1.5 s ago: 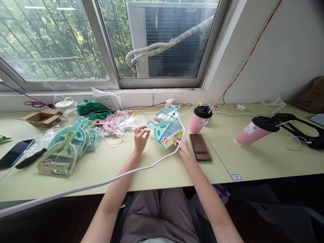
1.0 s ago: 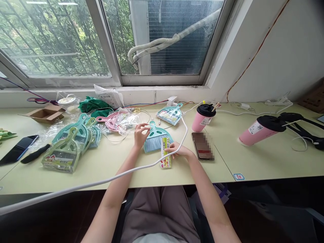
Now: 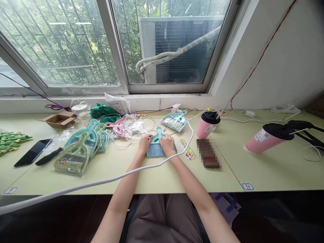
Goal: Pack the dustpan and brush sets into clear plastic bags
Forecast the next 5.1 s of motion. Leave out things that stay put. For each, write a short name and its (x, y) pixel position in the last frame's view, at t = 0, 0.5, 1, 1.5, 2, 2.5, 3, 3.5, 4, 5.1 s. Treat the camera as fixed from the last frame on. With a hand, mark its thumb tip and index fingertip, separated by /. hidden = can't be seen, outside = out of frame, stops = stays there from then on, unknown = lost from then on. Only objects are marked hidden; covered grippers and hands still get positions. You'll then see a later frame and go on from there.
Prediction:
small teal brush: (157, 142) (160, 143) (179, 137) (178, 145) (177, 142) (172, 131) (154, 141) (154, 144) (157, 144) (161, 142)
left hand: (153, 136)/(154, 136) (157, 136)/(158, 137) (149, 135)/(151, 136) (140, 133)/(145, 129) (141, 133)/(145, 129) (141, 134)/(146, 130) (142, 134)/(146, 131) (147, 134)/(150, 132) (154, 138)/(151, 138) (159, 136)/(158, 140)
right hand: (160, 138)/(164, 139) (164, 135)/(164, 140) (182, 129)/(177, 135) (183, 132)/(183, 133) (185, 133)/(183, 132) (180, 126)/(180, 124) (164, 138)/(160, 133) (164, 140)/(163, 135) (164, 142)/(162, 137) (163, 136)/(163, 137)

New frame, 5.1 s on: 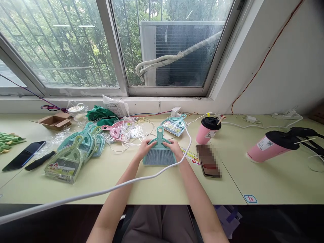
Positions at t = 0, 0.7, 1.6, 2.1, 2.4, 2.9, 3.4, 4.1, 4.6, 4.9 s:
teal dustpan: (159, 151) (160, 152) (158, 144) (154, 139) (156, 140) (160, 139) (160, 138) (166, 137) (170, 136) (174, 136)
small teal brush: (159, 148) (160, 149) (157, 142) (153, 137) (155, 137) (158, 137) (158, 136) (164, 134) (168, 134) (173, 134)
colorful label card: (191, 156) (191, 156) (184, 158) (171, 149) (163, 142) (163, 144) (164, 142) (169, 142) (173, 141) (177, 141)
clear plastic bag: (136, 131) (136, 131) (136, 131) (136, 131) (136, 131) (136, 131) (136, 131) (136, 131) (140, 134) (146, 145)
left hand: (157, 142)/(156, 146) (158, 142)/(155, 146) (151, 137)/(151, 140) (146, 135)/(145, 136) (148, 137)/(147, 137) (153, 138)/(150, 137) (161, 144)/(152, 135) (149, 136)/(147, 132) (157, 144)/(158, 146) (158, 146)/(158, 144)

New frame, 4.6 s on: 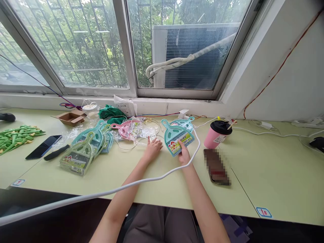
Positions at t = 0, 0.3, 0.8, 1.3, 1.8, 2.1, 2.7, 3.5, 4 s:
teal dustpan: (177, 138) (181, 138) (177, 144) (172, 147) (167, 147) (168, 145) (167, 142) (177, 138) (160, 146)
small teal brush: (175, 136) (180, 136) (174, 142) (169, 146) (165, 145) (166, 143) (165, 140) (176, 135) (157, 144)
colorful label card: (180, 143) (184, 143) (182, 147) (178, 150) (172, 150) (171, 149) (171, 148) (179, 144) (167, 151)
clear plastic bag: (148, 134) (153, 144) (151, 140) (145, 136) (150, 132) (155, 130) (160, 124) (167, 128) hidden
left hand: (163, 145)/(164, 147) (164, 147)/(164, 145) (154, 144)/(156, 143) (148, 138)/(149, 138) (155, 140)/(157, 139) (161, 142)/(162, 138) (154, 135)/(155, 129) (166, 151)/(166, 136) unknown
right hand: (179, 140)/(180, 138) (182, 139)/(183, 138) (179, 144)/(179, 142) (175, 147)/(174, 145) (169, 146)/(169, 145) (167, 146)/(170, 146) (170, 144)/(171, 143) (179, 141)/(179, 138) (165, 148)/(165, 145)

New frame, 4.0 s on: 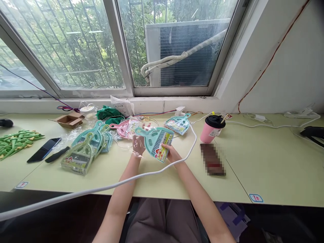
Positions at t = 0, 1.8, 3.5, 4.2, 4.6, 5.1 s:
teal dustpan: (157, 142) (154, 148) (153, 148) (152, 148) (149, 150) (158, 142)
small teal brush: (154, 140) (151, 147) (150, 146) (149, 147) (146, 149) (155, 140)
colorful label card: (164, 146) (162, 151) (161, 148) (159, 149) (155, 151) (162, 145)
clear plastic bag: hidden (148, 147) (149, 150) (148, 151) (147, 151) (157, 144)
right hand: (162, 144)/(162, 141) (162, 143)/(163, 138) (157, 147)/(165, 135) (160, 145)/(160, 140) (157, 146)/(165, 138) (164, 142)/(178, 135)

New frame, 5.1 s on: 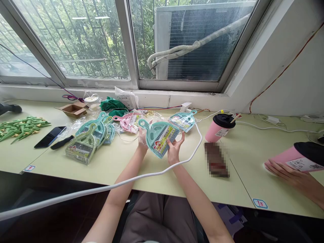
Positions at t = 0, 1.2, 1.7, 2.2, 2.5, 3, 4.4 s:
teal dustpan: (160, 138) (164, 134) (166, 138) (163, 136) (159, 128) (167, 133) (167, 152)
small teal brush: (158, 135) (162, 131) (163, 137) (160, 134) (157, 128) (164, 133) (167, 155)
colorful label card: (165, 141) (169, 138) (169, 139) (167, 136) (163, 128) (171, 131) (168, 146)
clear plastic bag: (159, 139) (164, 135) (167, 138) (164, 136) (161, 128) (168, 133) (167, 149)
left hand: (143, 126)/(154, 124) (149, 126)/(160, 125) (160, 135)/(161, 132) (156, 131)/(158, 129) (153, 130)/(152, 127) (143, 126)/(140, 122) (156, 140)/(156, 139)
right hand: (168, 138)/(183, 132) (173, 136)/(189, 129) unknown

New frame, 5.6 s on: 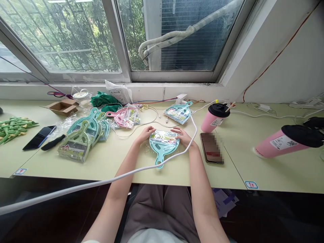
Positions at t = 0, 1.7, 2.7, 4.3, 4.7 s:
teal dustpan: (164, 144) (162, 143) (167, 143) (167, 116) (177, 111)
small teal brush: (163, 147) (162, 146) (168, 146) (170, 114) (179, 109)
colorful label card: (165, 138) (162, 138) (166, 138) (162, 118) (175, 114)
clear plastic bag: (164, 142) (162, 141) (166, 143) (166, 117) (177, 112)
left hand: (156, 130)/(154, 131) (159, 133)/(151, 123) (153, 132)/(156, 131) (166, 132)/(163, 127) (148, 125)/(149, 121)
right hand: (175, 139)/(174, 129) (167, 132)/(174, 123) (180, 127)/(177, 123) (171, 126)/(171, 124) (188, 112)/(187, 113)

